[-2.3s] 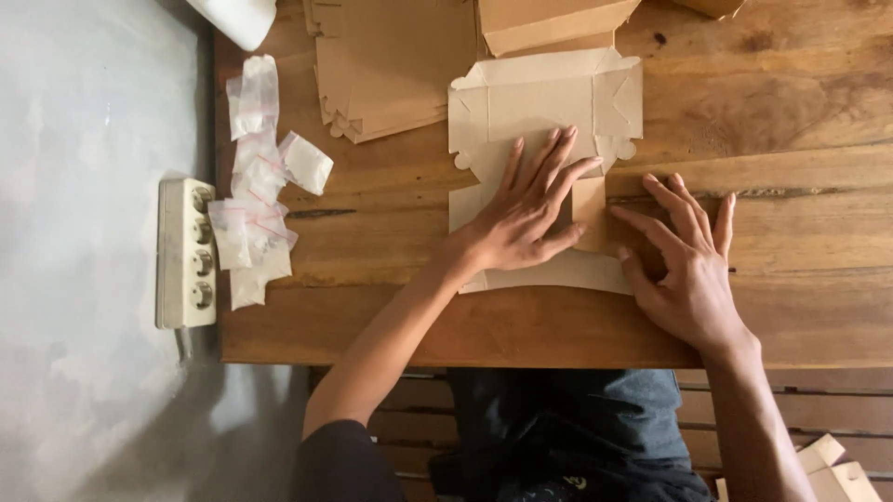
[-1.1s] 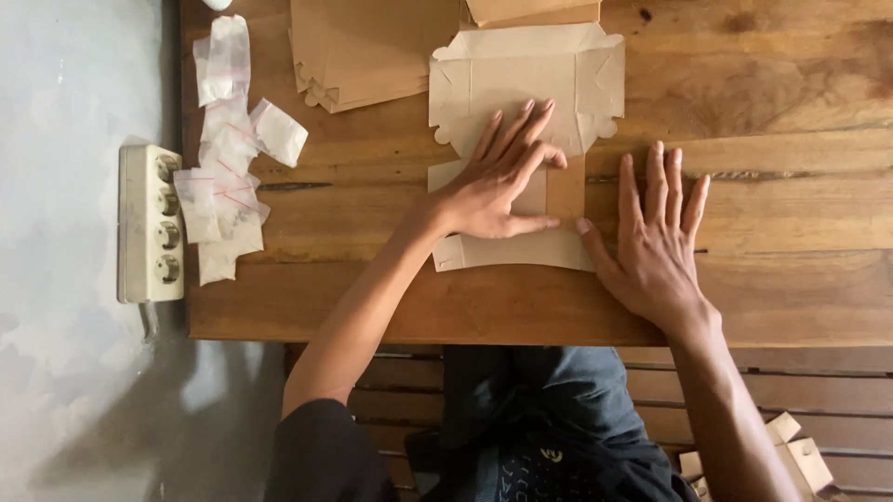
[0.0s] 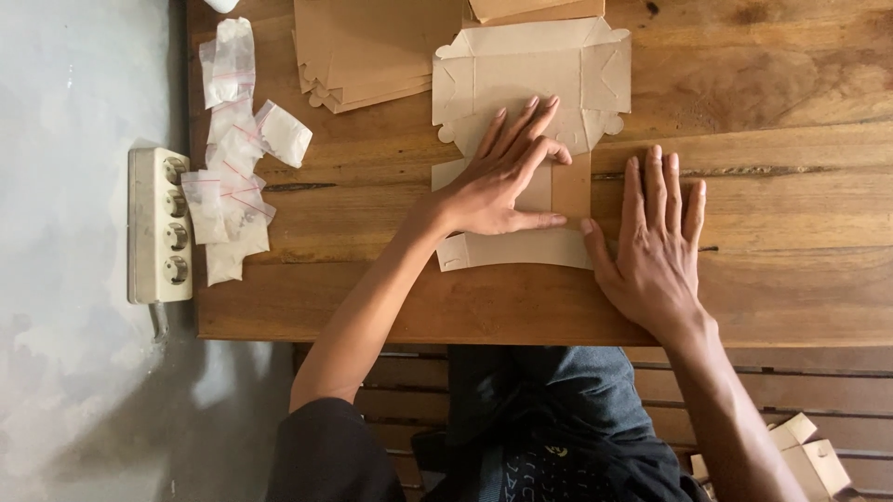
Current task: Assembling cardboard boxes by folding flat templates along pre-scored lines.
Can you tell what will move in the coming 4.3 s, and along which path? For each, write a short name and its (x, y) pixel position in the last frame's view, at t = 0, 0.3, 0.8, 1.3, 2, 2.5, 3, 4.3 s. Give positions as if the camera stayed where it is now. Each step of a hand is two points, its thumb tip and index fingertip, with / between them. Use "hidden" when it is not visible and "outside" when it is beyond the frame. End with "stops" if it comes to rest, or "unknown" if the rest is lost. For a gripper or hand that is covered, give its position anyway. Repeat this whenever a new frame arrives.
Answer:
right hand: (587, 224)/(634, 158) (573, 162)/(632, 91) (585, 203)/(637, 130) (584, 216)/(637, 146) (583, 194)/(632, 120) (586, 225)/(633, 157) (583, 144)/(641, 73) (582, 144)/(637, 78)

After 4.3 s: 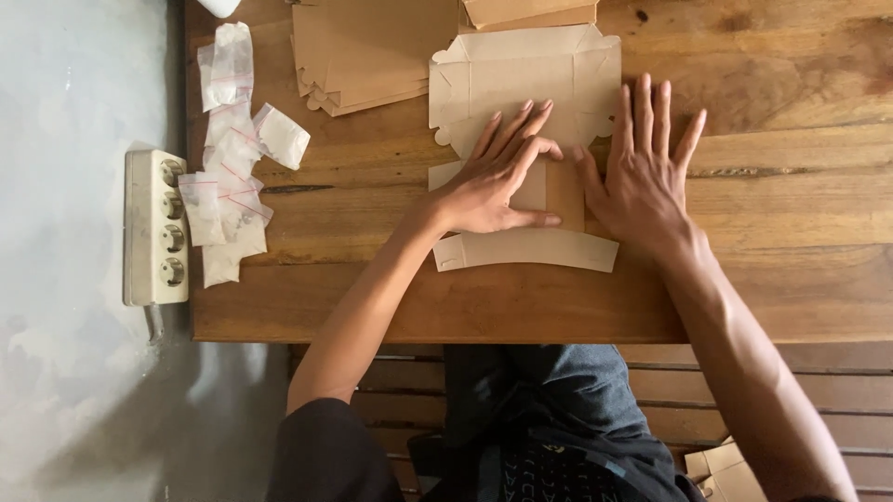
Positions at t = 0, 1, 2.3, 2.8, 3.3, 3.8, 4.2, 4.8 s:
left hand: (560, 224)/(556, 164) (559, 227)/(552, 167) (559, 226)/(555, 163) (559, 226)/(555, 165) (557, 226)/(554, 167) (560, 226)/(557, 164) (559, 223)/(556, 167) (449, 204)/(425, 166)
right hand: (576, 146)/(628, 83) (579, 203)/(621, 139) (581, 201)/(623, 136) (581, 159)/(632, 91) (576, 214)/(632, 145) (574, 154)/(632, 87) (578, 199)/(635, 129) (543, 195)/(505, 140)

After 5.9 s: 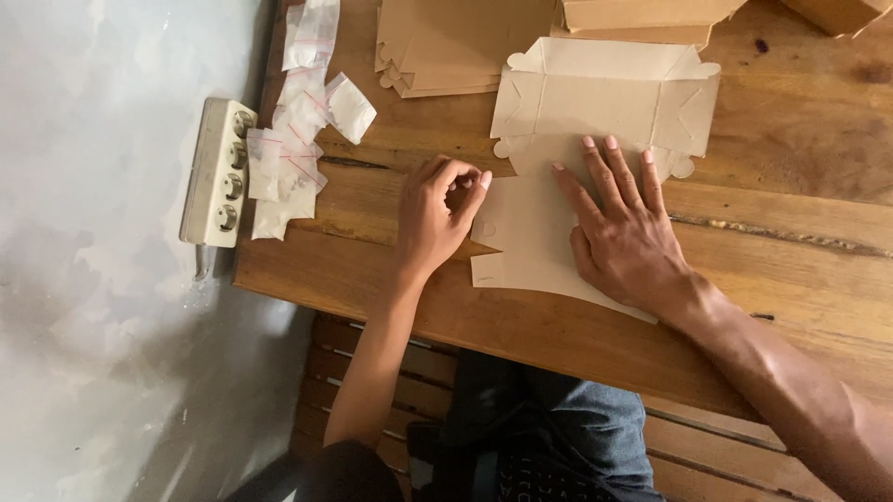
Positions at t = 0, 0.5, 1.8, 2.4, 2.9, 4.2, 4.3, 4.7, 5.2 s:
left hand: (488, 179)/(477, 185) (488, 189)/(499, 178) (523, 173)/(451, 111) (521, 236)/(450, 179) (522, 182)/(453, 126) (522, 192)/(453, 135) (523, 178)/(459, 121) (514, 219)/(452, 164) (510, 240)/(446, 186)
right hand: (583, 225)/(558, 170) (580, 225)/(564, 161) (552, 237)/(535, 177) stops

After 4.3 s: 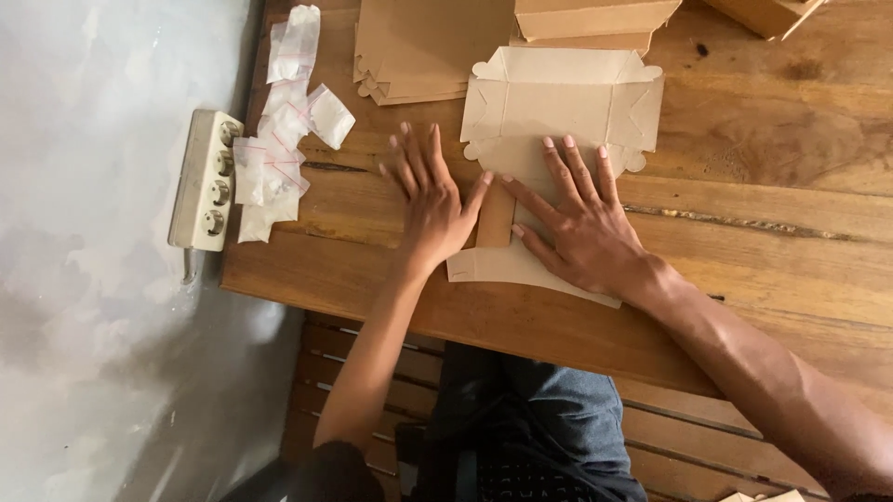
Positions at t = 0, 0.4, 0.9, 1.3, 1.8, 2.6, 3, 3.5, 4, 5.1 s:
left hand: (490, 175)/(429, 125) (482, 214)/(424, 164) (479, 233)/(418, 185) (487, 187)/(428, 139) (479, 225)/(416, 180) (492, 173)/(422, 135) (486, 216)/(430, 173) (486, 236)/(427, 190) (497, 164)/(435, 116) (488, 198)/(433, 152)
right hand: (516, 229)/(499, 173) (516, 228)/(501, 175) (517, 229)/(501, 175) (516, 228)/(501, 175) (517, 229)/(501, 176) (514, 230)/(506, 185) stops

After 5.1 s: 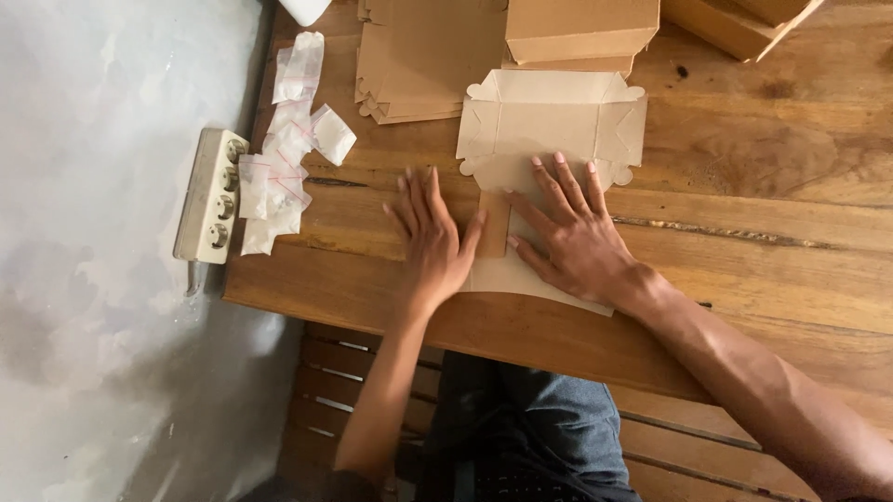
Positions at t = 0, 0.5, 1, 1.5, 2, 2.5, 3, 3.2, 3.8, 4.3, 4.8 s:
flat cardboard box template: (543, 187) (545, 199) (539, 235) (543, 262) stops
left hand: (484, 212)/(432, 168) (466, 238)/(482, 231) (425, 255)/(423, 209) (467, 224)/(457, 229) (583, 162)/(575, 168) (574, 212)/(576, 171) (575, 244)/(571, 197) stops
right hand: (509, 242)/(508, 200) (616, 227)/(590, 218) (653, 254)/(628, 235) (609, 233)/(645, 259) (642, 192)/(622, 193) (622, 160)/(613, 160) (602, 202)/(623, 149) (599, 234)/(631, 185) (604, 167)/(653, 116) (599, 228)/(644, 180) (598, 200)/(644, 144)

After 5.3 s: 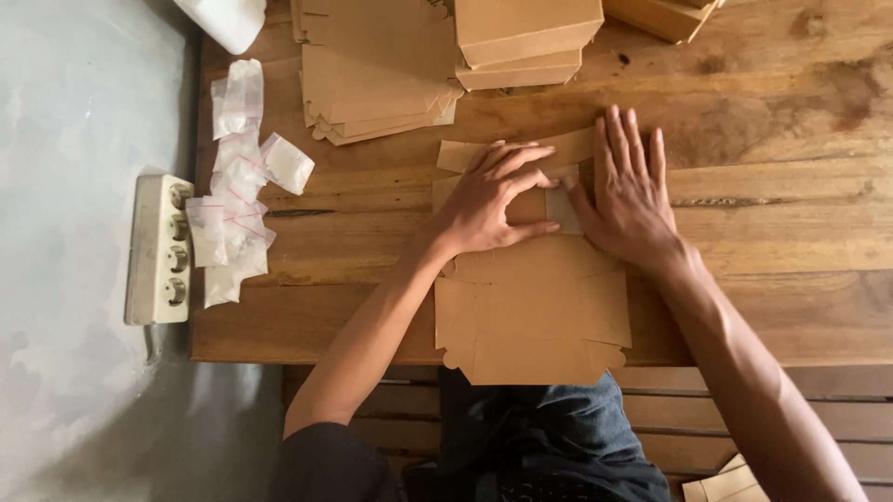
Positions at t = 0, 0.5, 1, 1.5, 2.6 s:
right hand: (563, 183)/(598, 121) (573, 218)/(602, 159) (570, 148)/(605, 91) (573, 233)/(604, 174) (574, 203)/(608, 144)

